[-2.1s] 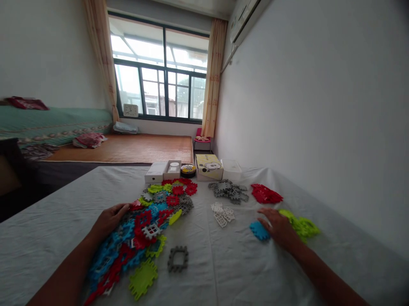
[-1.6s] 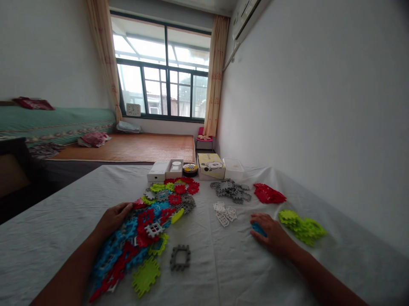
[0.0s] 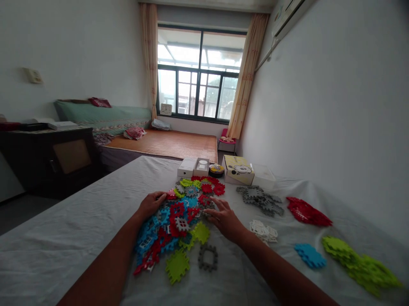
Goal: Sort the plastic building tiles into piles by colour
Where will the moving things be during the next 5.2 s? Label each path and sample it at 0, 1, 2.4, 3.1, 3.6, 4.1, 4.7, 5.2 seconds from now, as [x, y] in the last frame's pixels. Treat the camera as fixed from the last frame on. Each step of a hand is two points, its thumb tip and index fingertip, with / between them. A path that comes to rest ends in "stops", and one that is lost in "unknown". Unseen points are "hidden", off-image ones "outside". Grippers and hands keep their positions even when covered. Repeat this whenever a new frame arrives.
heap of mixed-colour tiles: [177, 221] [177, 221] [177, 221] [177, 221] [177, 221] [180, 222] [190, 213] [188, 212]
small red tile: hidden hidden [219, 201] [247, 191] hidden hidden hidden hidden
lime green square tile: [178, 266] [178, 266] [178, 266] [178, 266] [178, 266] [177, 268] [199, 221] [198, 224]
grey square frame tile: [208, 258] [208, 258] [208, 258] [208, 258] [208, 258] [208, 258] [210, 226] [211, 229]
right hand: [210, 217]/[205, 212] [219, 212]/[214, 201] [226, 210]/[217, 201] [253, 194]/[249, 188] [313, 202]/[311, 199] [236, 258]/[229, 232] [218, 190]/[214, 188] [207, 180]/[209, 179]

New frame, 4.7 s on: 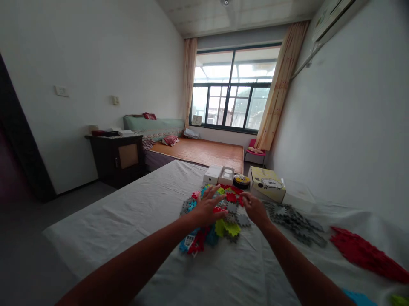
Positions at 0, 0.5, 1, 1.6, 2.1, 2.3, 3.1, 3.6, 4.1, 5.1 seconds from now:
heap of mixed-colour tiles: [213, 217] [210, 216] [214, 226] [214, 222] [217, 221] stops
lime green square tile: [221, 227] [220, 230] [220, 230] [229, 228] [232, 225] [234, 227] hidden hidden hidden hidden
left hand: [223, 216]/[224, 198] [202, 189]/[203, 190] [223, 192]/[227, 195] [207, 251]/[215, 223] [229, 224]/[232, 219] [233, 235]/[235, 229] [215, 198]/[218, 195] [211, 200]/[215, 199] [217, 208]/[220, 206] [229, 214]/[234, 213]
right hand: [242, 199]/[238, 197] [231, 189]/[233, 188] [238, 202]/[233, 197] [231, 242]/[228, 218] [240, 233]/[238, 216] [241, 231]/[237, 219] unknown

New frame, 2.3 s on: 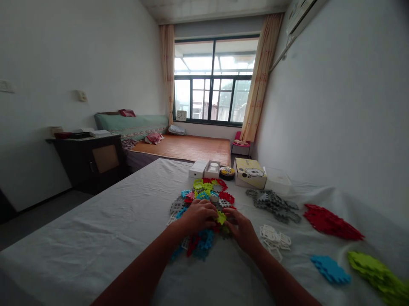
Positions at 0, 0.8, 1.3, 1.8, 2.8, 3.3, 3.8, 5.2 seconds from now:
left hand: [219, 227]/[221, 221] [199, 194]/[203, 190] [196, 196]/[201, 194] [202, 203]/[206, 201] [214, 208]/[218, 206] [212, 207]/[216, 204] [203, 196]/[207, 194] [213, 210]/[212, 211]

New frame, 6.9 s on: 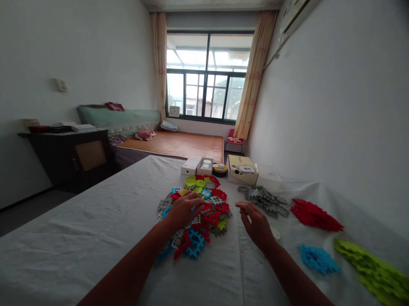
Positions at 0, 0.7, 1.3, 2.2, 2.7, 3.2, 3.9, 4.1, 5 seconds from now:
red toothed ring tile: hidden [276, 195] [313, 210] hidden hidden hidden hidden hidden hidden
red toothed tile: hidden hidden hidden hidden [227, 209] [309, 218] hidden hidden hidden
red openwork tile: hidden hidden hidden hidden hidden hidden [202, 229] [200, 226] [223, 222]
left hand: [204, 207]/[207, 206] [211, 211]/[214, 209] [207, 206]/[210, 205] [207, 216]/[207, 216] [214, 214]/[219, 208] [209, 210]/[214, 205] [203, 241]/[210, 209] [201, 238]/[208, 219] [217, 226]/[220, 228]
right hand: [242, 212]/[234, 206] [283, 197]/[284, 197] [324, 211]/[323, 207] [242, 216]/[232, 210] [237, 214]/[229, 209] [318, 221]/[321, 223] [259, 209]/[257, 207] [257, 210]/[255, 209] [227, 225]/[225, 217]

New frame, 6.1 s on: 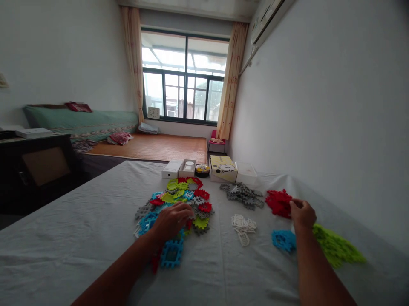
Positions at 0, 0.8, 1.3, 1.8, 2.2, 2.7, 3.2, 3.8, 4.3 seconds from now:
small red ring tile: hidden hidden [184, 212] [184, 212] [182, 213] [202, 215] [256, 187] hidden hidden
left hand: [189, 216]/[194, 217] [189, 232]/[192, 217] [181, 207]/[181, 207] [179, 203]/[181, 202] [178, 214]/[184, 217] [195, 218]/[199, 217] [192, 216]/[197, 213] [192, 217]/[198, 215] [187, 210]/[193, 207]
right hand: [293, 202]/[294, 201] [249, 200]/[245, 196] [241, 204]/[235, 201] [237, 206]/[231, 204] [236, 206]/[230, 205] [215, 220]/[209, 213] [264, 189]/[261, 187] [271, 202]/[276, 193] [259, 188]/[260, 180]

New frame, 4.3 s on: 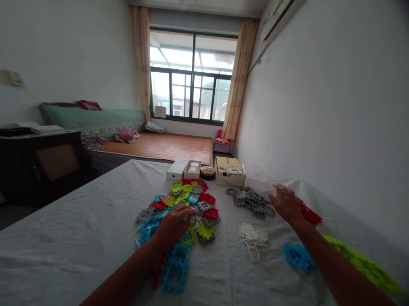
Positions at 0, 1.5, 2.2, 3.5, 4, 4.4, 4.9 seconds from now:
red gear-shaped tile: [211, 213] [211, 213] [210, 221] [311, 213] hidden hidden hidden
lime green gear-shaped tile: [206, 230] [206, 230] [206, 230] [206, 230] [203, 242] [196, 245] [261, 233]
left hand: [191, 217]/[198, 214] [183, 210]/[189, 207] [181, 211]/[187, 209] [179, 208]/[185, 206] [172, 203]/[178, 200] [160, 197]/[165, 192] [168, 205]/[171, 201]
right hand: [270, 195]/[271, 186] [308, 200]/[308, 200] [206, 227]/[204, 223] [309, 201]/[305, 198] [204, 250]/[206, 239] [204, 246]/[202, 246] [269, 226]/[265, 222]

